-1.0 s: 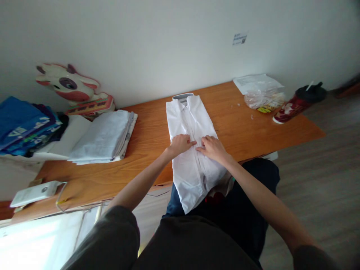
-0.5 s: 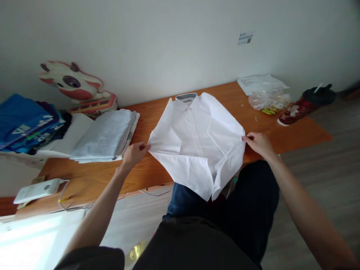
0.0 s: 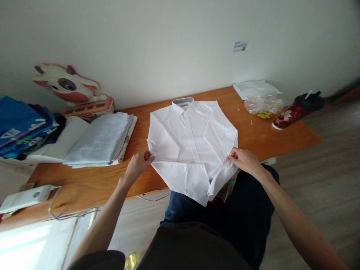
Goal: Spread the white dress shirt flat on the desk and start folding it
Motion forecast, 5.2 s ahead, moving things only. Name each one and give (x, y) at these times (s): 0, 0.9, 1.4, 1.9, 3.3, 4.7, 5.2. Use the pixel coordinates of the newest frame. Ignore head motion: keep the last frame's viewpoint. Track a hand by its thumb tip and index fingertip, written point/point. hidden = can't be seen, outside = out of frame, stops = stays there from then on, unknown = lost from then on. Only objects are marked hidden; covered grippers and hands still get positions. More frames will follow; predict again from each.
white dress shirt: (195, 146) (199, 144) (201, 144) (204, 144) (199, 148) (197, 151) (199, 152)
left hand: (154, 158)/(150, 157) (178, 163)/(180, 162) (137, 149)/(137, 152) (114, 140)/(92, 131) (156, 174)/(158, 175) (161, 174)/(166, 176) (164, 181)/(158, 181)
right hand: (230, 157)/(234, 158) (237, 159)/(240, 158) (264, 136)/(264, 139) (245, 139)/(245, 140) (254, 166)/(253, 157) (263, 182)/(263, 179) (293, 176)/(293, 170)

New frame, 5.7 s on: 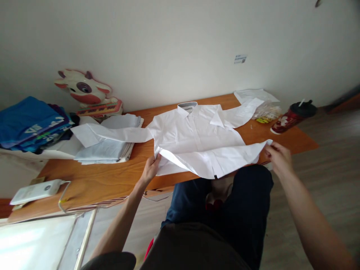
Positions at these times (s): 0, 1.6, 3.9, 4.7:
white dress shirt: (200, 143) (206, 156) (198, 144) (202, 146)
left hand: (162, 155)/(161, 161) (160, 219)/(164, 218) (102, 115)/(97, 115) (159, 146)/(165, 143)

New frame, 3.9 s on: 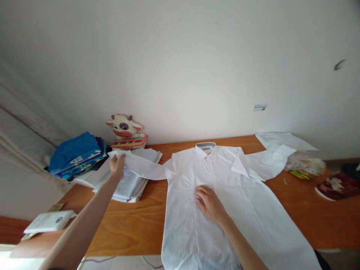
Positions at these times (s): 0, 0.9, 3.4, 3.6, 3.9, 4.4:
white dress shirt: (217, 199) (222, 203) (232, 216) (232, 216) (231, 216) (226, 216)
left hand: (130, 154)/(126, 154) (173, 192)/(179, 189) (193, 189)/(194, 184) (192, 190)/(193, 186) (188, 188)/(190, 184) (166, 189)/(172, 186)
right hand: (197, 201)/(193, 197) outside/(217, 254) (262, 215)/(266, 207) unknown

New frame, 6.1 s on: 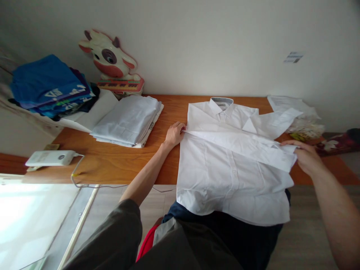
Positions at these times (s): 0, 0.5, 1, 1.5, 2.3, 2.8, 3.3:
white dress shirt: (231, 155) (231, 155) (232, 158) (229, 153) (225, 143) (227, 144) (229, 151)
left hand: (182, 132)/(186, 130) (183, 132)/(187, 132) (182, 134)/(190, 131) (184, 133)/(190, 132) (181, 133)/(187, 131) (179, 132)/(187, 123) (179, 133)/(190, 129)

